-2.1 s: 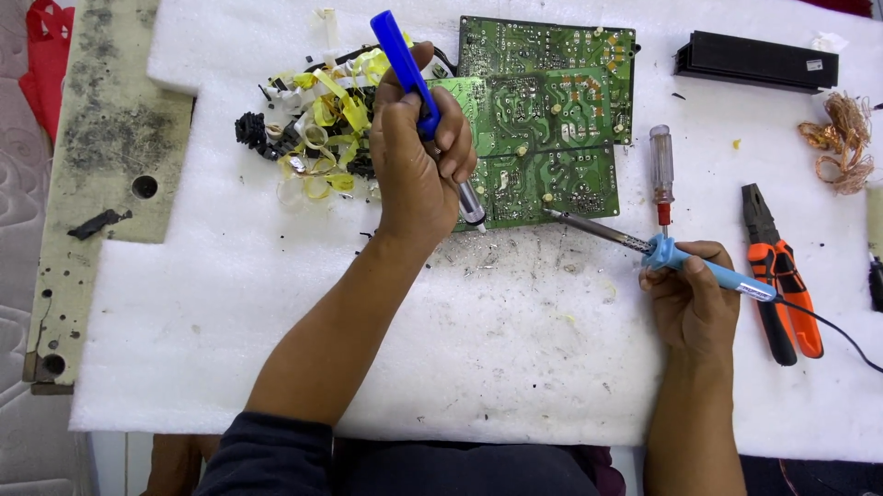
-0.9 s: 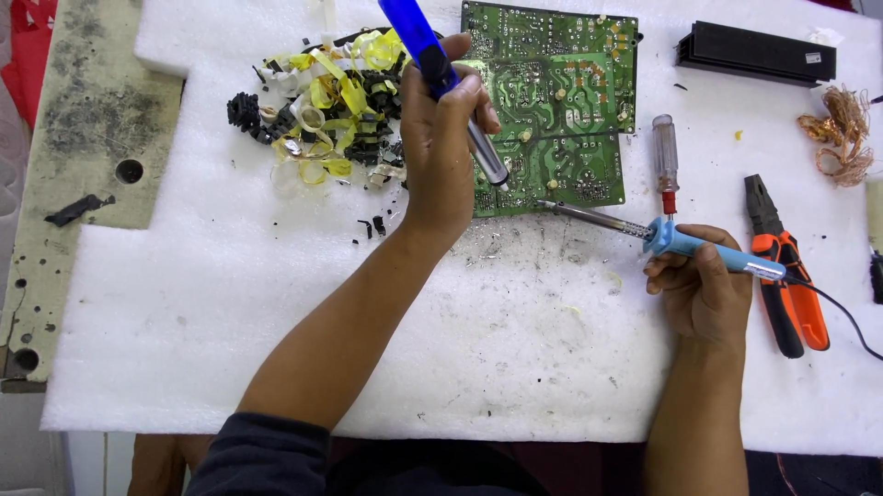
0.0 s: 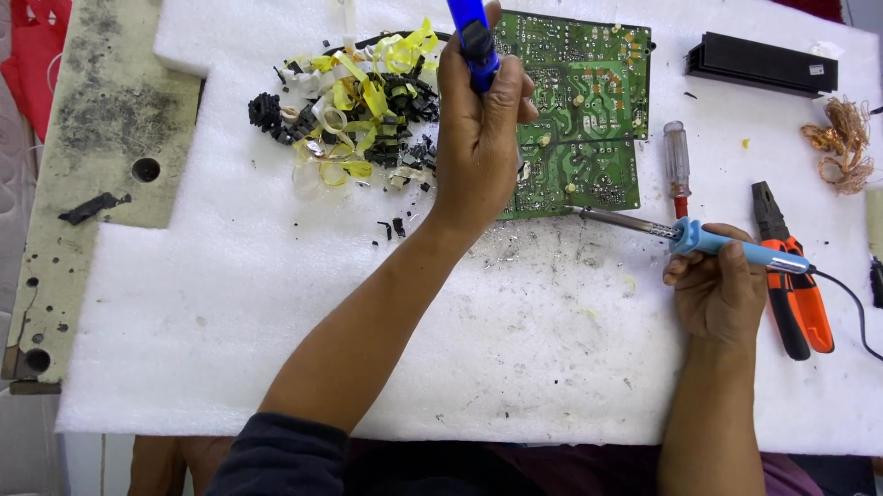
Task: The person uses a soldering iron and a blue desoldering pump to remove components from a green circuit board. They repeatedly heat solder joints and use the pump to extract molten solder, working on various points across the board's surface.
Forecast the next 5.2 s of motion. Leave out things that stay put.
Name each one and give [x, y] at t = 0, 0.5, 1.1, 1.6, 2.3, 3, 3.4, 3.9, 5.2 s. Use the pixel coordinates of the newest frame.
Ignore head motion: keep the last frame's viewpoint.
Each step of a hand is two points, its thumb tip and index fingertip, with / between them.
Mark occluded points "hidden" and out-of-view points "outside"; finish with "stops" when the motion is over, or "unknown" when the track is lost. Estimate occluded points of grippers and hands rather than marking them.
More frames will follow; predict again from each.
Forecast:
blue desoldering pump: [484, 72] [482, 64] [493, 68] [509, 82] [517, 90] [527, 101] [532, 104] [534, 106] [481, 83]
light blue soldering iron: [691, 237] [731, 171] [685, 177] [685, 176] [683, 174] [685, 180] [682, 185] stops
left hand: [509, 74]/[494, 17] [501, 65]/[503, 21] [518, 72]/[520, 32] [532, 87]/[538, 51] [543, 94]/[543, 57] [554, 108]/[551, 69] [558, 113]/[554, 70] [559, 115]/[558, 72] [458, 72]/[507, 127]
right hand: [731, 244]/[709, 229] [781, 159]/[750, 167] [722, 152]/[696, 163] [722, 151]/[697, 160] [720, 150]/[695, 159] [715, 157]/[699, 163] [707, 167]/[699, 169] [710, 162]/[695, 165] [722, 164]/[703, 174]

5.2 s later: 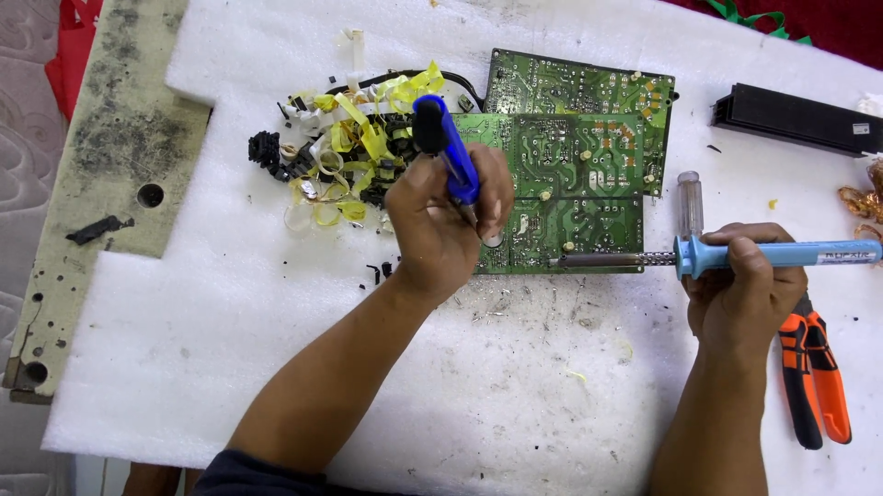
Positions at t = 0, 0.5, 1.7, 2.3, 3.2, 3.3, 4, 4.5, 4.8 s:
blue desoldering pump: [458, 168] [460, 156] [502, 178] [505, 181] [460, 169] [434, 164] [431, 135] [471, 146] [474, 146]
light blue soldering iron: [697, 258] [698, 257] [693, 265] [693, 278] [733, 232] [729, 230] [709, 239] [697, 241] [697, 242]
left hand: [433, 158]/[485, 211] [457, 142]/[485, 126] [524, 186]/[535, 160] [528, 190]/[542, 162] [409, 163]/[490, 204] [389, 141]/[464, 203] [433, 131]/[441, 95] [496, 153]/[489, 113] [500, 154]/[487, 100]
right hand: [737, 240]/[715, 247] [738, 239]/[716, 246] [727, 259]/[711, 255] [730, 280]/[707, 270] [794, 226]/[761, 227] [772, 232]/[754, 225] [748, 226]/[726, 232] [730, 226]/[711, 234] [730, 225]/[712, 232]

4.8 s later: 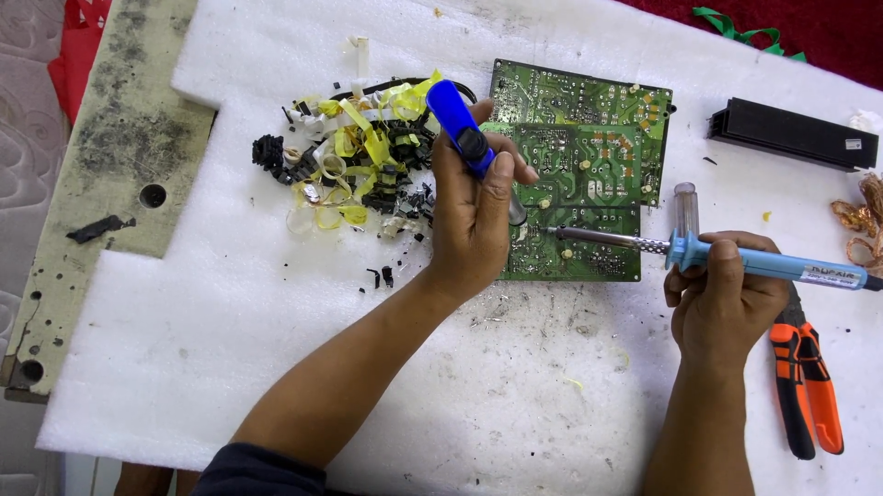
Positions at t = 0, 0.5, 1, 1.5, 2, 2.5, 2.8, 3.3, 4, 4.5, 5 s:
blue desoldering pump: [477, 154] [479, 157] [479, 159] [481, 160] [487, 160] [490, 160] [506, 166] [438, 160] [414, 131] [446, 127] [460, 36]
light blue soldering iron: [693, 252] [691, 252] [691, 252] [691, 253] [677, 277] [645, 306] [717, 296] [760, 254] [697, 232] [704, 234] [862, 170]
left hand: [502, 162]/[490, 110] [504, 164]/[492, 111] [504, 166]/[492, 114] [506, 168]/[494, 115] [511, 166]/[502, 117] [514, 166]/[508, 118] [529, 177]/[526, 127] [378, 131]/[460, 187] [403, 109]/[416, 79] [471, 130]/[455, 81] [490, 30]/outside
right hand: [726, 236]/[707, 243] [723, 237]/[706, 242] [722, 236]/[706, 243] [720, 238]/[706, 244] [702, 271]/[693, 267] [657, 315]/[666, 301] [755, 301]/[750, 292] [803, 255]/[777, 259] [733, 234]/[715, 228] [736, 238]/[726, 228] outside

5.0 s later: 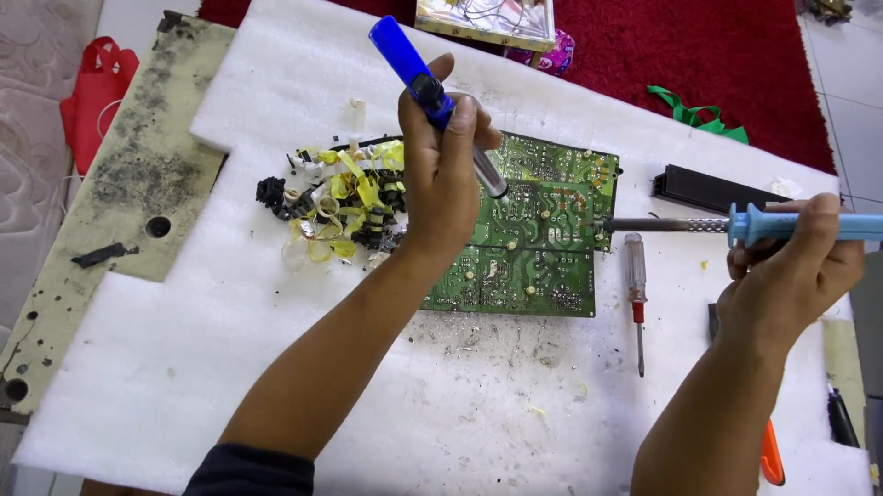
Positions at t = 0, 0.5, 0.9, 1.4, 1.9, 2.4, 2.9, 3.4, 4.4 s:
blue desoldering pump: [439, 110] [452, 125] [477, 140] [477, 142] [477, 141] [475, 141] [478, 142] [487, 149] [490, 147]
light blue soldering iron: [753, 226] [735, 230] [729, 230] [725, 227] [724, 226] [723, 227] [719, 235] [717, 241] [720, 230]
left hand: [461, 108]/[449, 63] [472, 122]/[467, 91] [497, 143]/[500, 116] [499, 144]/[502, 119] [498, 145]/[499, 119] [497, 145]/[499, 120] [499, 148]/[500, 119] [508, 155]/[507, 122] [510, 156]/[511, 125]
right hand: [828, 201]/[779, 218] [796, 199]/[747, 225] [782, 199]/[737, 225] [777, 197]/[734, 215] [777, 196]/[734, 215] [771, 197]/[734, 215] [745, 211]/[728, 223] [736, 219]/[723, 229] [751, 202]/[719, 221]

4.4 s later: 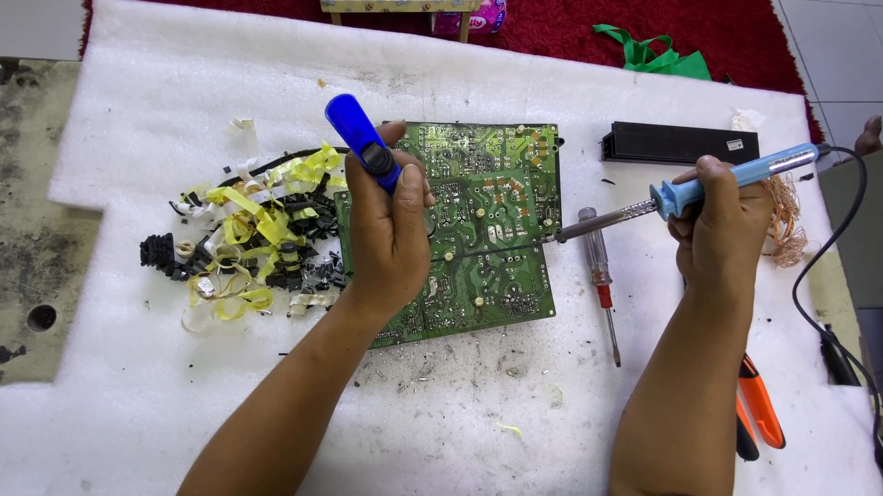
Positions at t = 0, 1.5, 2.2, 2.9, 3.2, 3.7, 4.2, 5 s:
blue desoldering pump: [384, 167] [383, 168] [379, 167] [383, 168] [383, 168] [385, 169] [387, 170] [467, 154]
light blue soldering iron: [676, 197] [671, 198] [675, 221] [672, 226] [671, 225] [660, 204] [666, 209] [672, 215]
left hand: [409, 173]/[404, 134] [411, 176]/[403, 136] [407, 173]/[400, 136] [410, 175]/[403, 138] [412, 176]/[405, 138] [413, 176]/[406, 139] [416, 178]/[409, 140] [492, 156]/[482, 115]
right hand: [705, 161]/[673, 187] [699, 161]/[673, 185] [690, 201]/[688, 205] [686, 212]/[681, 212] [684, 210]/[679, 206] [681, 173]/[661, 196] [685, 184]/[672, 194] [687, 197]/[675, 200]

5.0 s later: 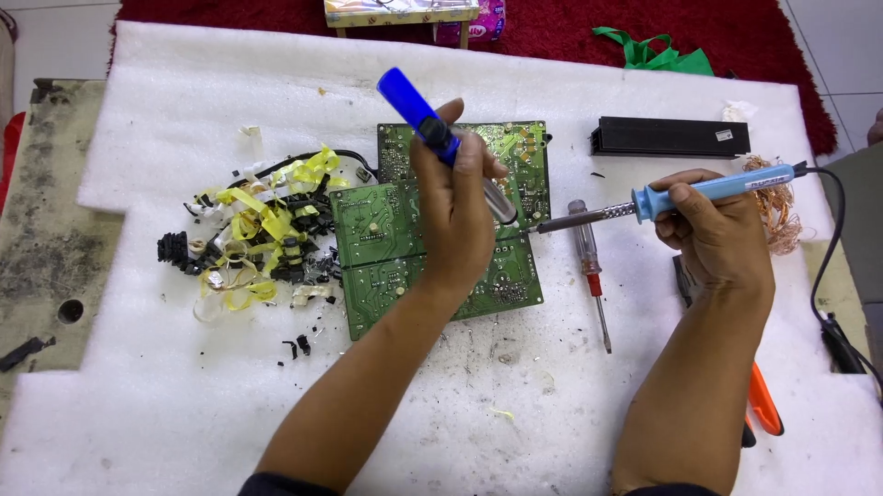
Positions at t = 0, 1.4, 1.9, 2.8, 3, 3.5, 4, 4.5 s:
blue desoldering pump: [447, 146] [480, 160] [435, 147] [451, 145] [453, 145] [453, 146] [459, 148] [470, 158]
light blue soldering iron: [657, 203] [709, 182] [678, 197] [661, 198] [659, 197] [659, 197] [660, 202] [662, 211]
left hand: [469, 146]/[460, 110] [483, 168]/[518, 171] [433, 125]/[447, 96] [466, 147]/[469, 116] [467, 148]/[470, 117] [470, 149]/[474, 118] [478, 151]/[478, 122] [487, 159]/[485, 129]
right hand: [669, 184]/[659, 188] [752, 149]/[716, 169] [709, 162]/[681, 179] [688, 164]/[662, 182] [686, 165]/[661, 180] [688, 164]/[660, 180] [676, 180]/[666, 186] [678, 203]/[668, 193]

